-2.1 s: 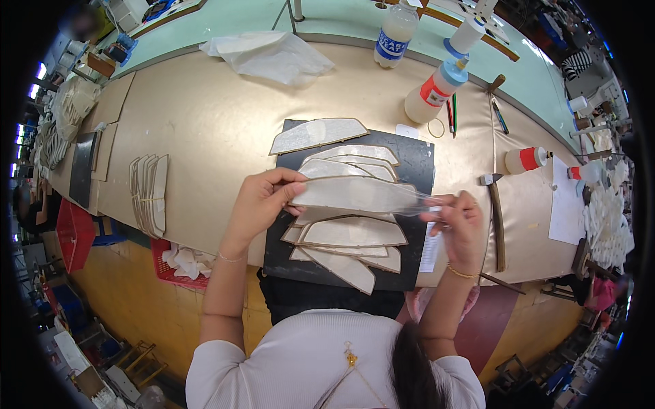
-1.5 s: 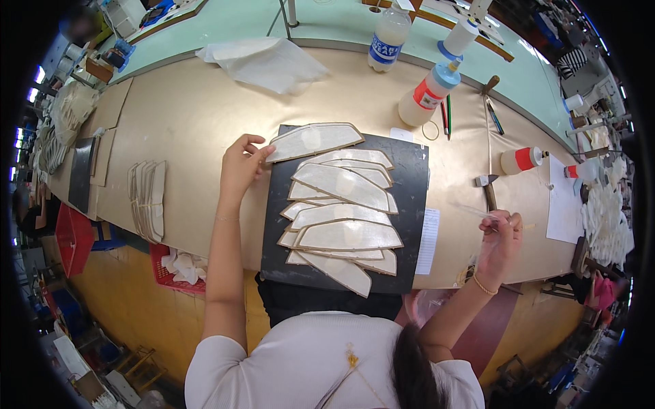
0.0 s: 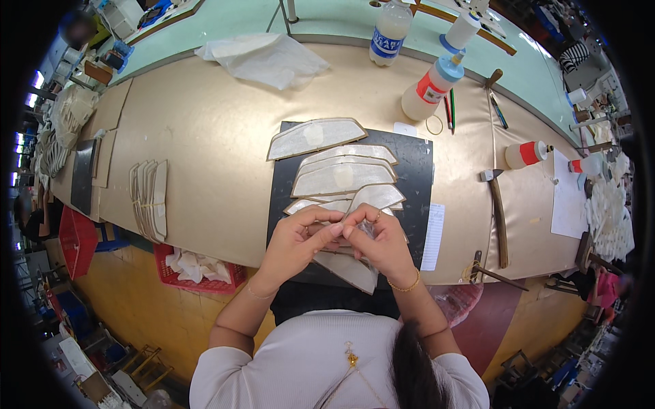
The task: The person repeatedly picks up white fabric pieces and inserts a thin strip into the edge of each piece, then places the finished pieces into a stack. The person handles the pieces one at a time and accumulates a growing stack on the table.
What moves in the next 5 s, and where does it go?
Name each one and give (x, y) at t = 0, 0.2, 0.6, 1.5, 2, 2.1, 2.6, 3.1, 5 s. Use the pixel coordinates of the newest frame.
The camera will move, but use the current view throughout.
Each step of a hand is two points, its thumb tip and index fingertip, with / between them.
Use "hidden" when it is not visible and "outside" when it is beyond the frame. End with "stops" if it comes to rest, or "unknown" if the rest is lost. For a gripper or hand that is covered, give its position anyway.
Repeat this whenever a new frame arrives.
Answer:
white fabric piece with tan edge: (366, 202) (367, 200) (368, 203) (370, 203) (363, 205) (358, 206) (350, 195) (311, 131) (310, 131)
white fabric piece with tan edge: (343, 179) (343, 179) (343, 179) (343, 179) (343, 179) (343, 179) (343, 179) (343, 179) (356, 200)
bunch of clear plastic film strips: hidden hidden hidden hidden hidden hidden (423, 244) (488, 233) (355, 249)
left hand: (336, 229)/(344, 216) (334, 231)/(344, 216) (331, 232)/(342, 219) (332, 233)/(343, 221) (330, 227)/(333, 228) (334, 225)/(336, 227) (291, 183)/(292, 184) (275, 144)/(257, 136) (330, 218)/(336, 213)
right hand: (343, 227)/(343, 228) (346, 224)/(347, 228) (346, 228)/(345, 231) (350, 228)/(349, 232) (345, 239)/(349, 241) (345, 236)/(351, 238) (433, 210)/(439, 225) (499, 215)/(501, 225) (347, 224)/(356, 227)

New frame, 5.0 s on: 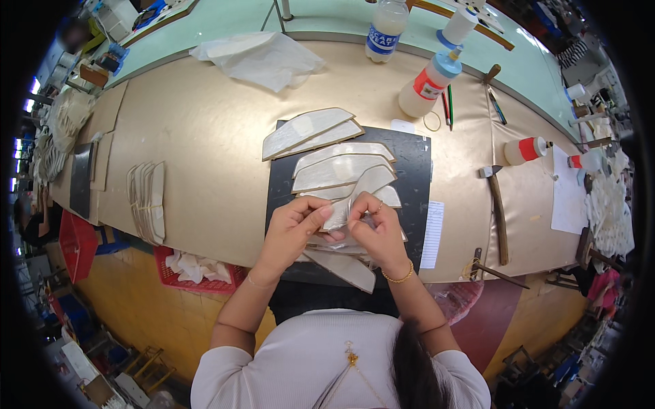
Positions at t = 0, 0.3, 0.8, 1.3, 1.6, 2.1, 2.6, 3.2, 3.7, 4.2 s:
white fabric piece with tan edge: (354, 194) (360, 184) (343, 160) (305, 129) (305, 129) (305, 129) (305, 129) (305, 129) hidden hidden
white fabric piece with tan edge: (341, 170) (341, 170) (341, 170) (341, 170) (348, 169) (363, 174) (363, 183) (356, 196) (326, 133) (313, 131)
bunch of clear plastic film strips: (353, 243) (357, 232) (488, 215) (454, 210) (395, 244) (376, 235) (375, 240) (373, 236) (496, 225) (439, 220)
left hand: (328, 212)/(334, 207) (334, 214)/(337, 205) (274, 156)/(277, 150) (311, 182)/(298, 161) (320, 186)/(313, 171) (337, 211)/(344, 194) (338, 220)/(342, 205) (325, 210)/(326, 203) (271, 142)/(273, 140) (312, 170)/(296, 157)
right hand: (345, 219)/(354, 221) (344, 213)/(359, 220) (507, 199)/(505, 209) (479, 190)/(479, 195) (389, 207)/(392, 206) (349, 206)/(352, 202) (348, 215)/(348, 215) (361, 208)/(370, 217) (524, 195)/(522, 206) (452, 186)/(461, 187)

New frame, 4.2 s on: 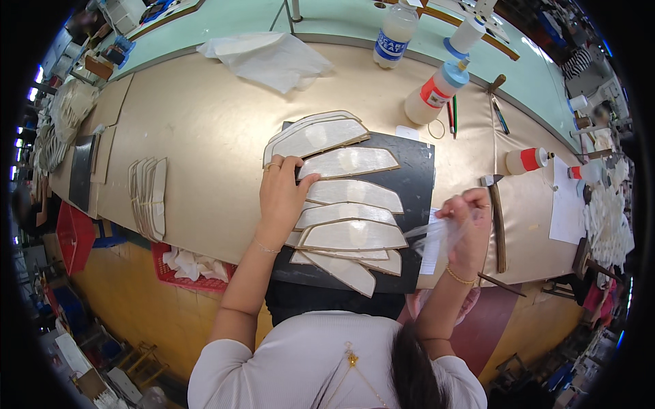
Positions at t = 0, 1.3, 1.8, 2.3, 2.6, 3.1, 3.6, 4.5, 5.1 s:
white fabric piece with tan edge: (348, 162) (373, 194) (367, 201) (372, 207) (313, 129) (310, 131) (360, 217) (374, 200) (368, 223)
bunch of clear plastic film strips: (440, 231) (380, 254) (373, 256) (395, 254) (497, 241) (428, 237) (376, 254) (402, 229) (400, 232)
left hand: (314, 177)/(299, 163) (344, 228)/(354, 212) (345, 223)/(349, 221) (328, 207)/(331, 200) (263, 150)/(266, 145) (293, 136)/(282, 139) (319, 246)/(311, 230) (345, 222)/(370, 199) (353, 232)/(364, 205)
right hand: (454, 199)/(462, 199) (359, 222)/(358, 222) (363, 230)/(368, 233) (401, 212)/(408, 223) (525, 213)/(523, 223) (426, 207)/(431, 199) (378, 199)/(353, 198) (372, 214)/(375, 210) (372, 222)/(375, 223)

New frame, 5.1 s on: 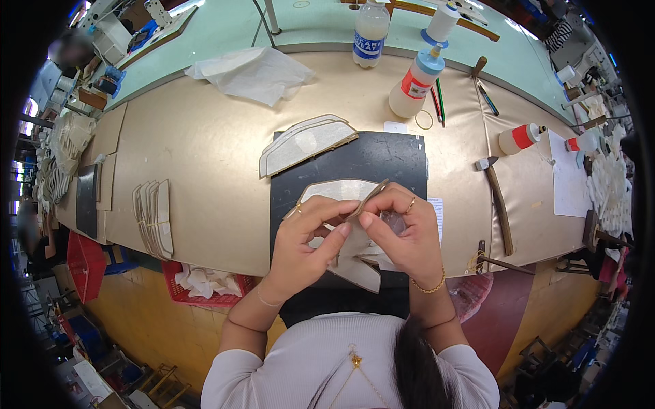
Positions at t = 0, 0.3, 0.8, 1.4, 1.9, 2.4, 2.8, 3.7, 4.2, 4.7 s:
white fabric piece with tan edge: (358, 217) (359, 213) (364, 210) (238, 135) (295, 142) stops
white fabric piece with tan edge: (353, 233) (353, 233) (353, 233) (353, 233) (353, 233) (350, 232) (340, 230) (355, 225) (356, 223) (353, 218)
bunch of clear plastic film strips: (393, 223) (391, 229) (383, 232) (445, 235) (427, 244) (381, 261) (355, 273) stops
left hand: (348, 228)/(355, 201) (354, 228)/(356, 205) (349, 225)/(353, 211) (228, 102)/(234, 92) (326, 241)/(316, 210) (322, 245)/(319, 228) (320, 249)/(322, 232) (319, 254)/(327, 239) (321, 253)/(328, 242) (317, 246)/(321, 238)
right hand: (364, 216)/(368, 216) (362, 223)/(364, 219) (359, 221)/(371, 223) (454, 197)/(460, 204) (426, 203)/(426, 215) (352, 248)/(355, 246) (330, 247)/(329, 243) (331, 248)/(333, 251) stops

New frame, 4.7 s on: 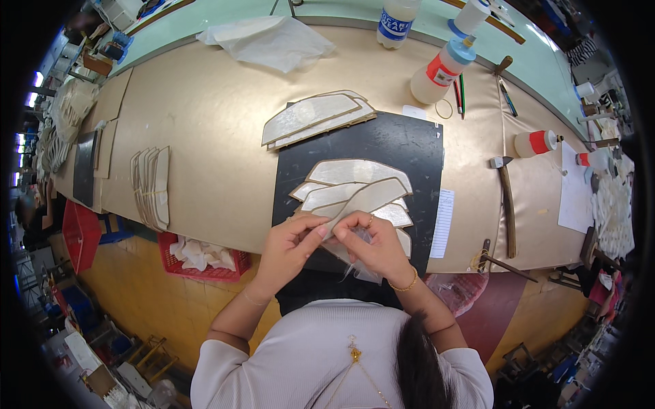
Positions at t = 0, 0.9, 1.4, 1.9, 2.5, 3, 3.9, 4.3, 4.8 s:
white fabric piece with tan edge: (363, 200) (360, 188) (351, 217) (333, 196) (338, 216) (359, 230) (389, 180) (385, 199) (387, 192)
bunch of clear plastic film strips: (362, 262) (360, 261) (409, 250) (448, 239) (410, 237) (418, 231) (424, 223) (423, 223) (417, 224)
left hand: (323, 227)/(328, 219) (329, 232)/(334, 220) (304, 215)/(310, 210) (295, 203)/(294, 201) (300, 248)/(301, 246) (341, 266)/(352, 221) (359, 202)/(387, 176) (365, 213)/(386, 190) (361, 207)/(381, 187)
right hand: (339, 231)/(338, 235) (336, 228)/(345, 234) (412, 214)/(421, 224) (455, 202)/(458, 202) (373, 198)/(367, 186) (392, 202)/(393, 195) (390, 202)/(397, 196) (390, 210)/(394, 207) (386, 210)/(391, 207)

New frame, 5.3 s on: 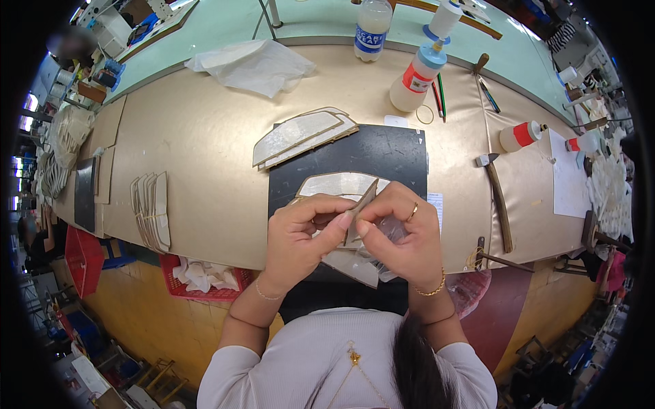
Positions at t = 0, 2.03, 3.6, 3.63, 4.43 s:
white fabric piece with tan edge: (360, 208) (305, 134) stops
white fabric piece with tan edge: (352, 229) (352, 229) (358, 213) stops
bunch of clear plastic film strips: (392, 233) (417, 243) hidden hidden hidden
left hand: (345, 221)/(349, 203) (319, 225)/(306, 211) (319, 242)/(325, 228) (319, 242)/(325, 227) (321, 236)/(324, 231)
right hand: (361, 225)/(367, 220) (413, 211)/(417, 206) (331, 239)/(332, 241) stops

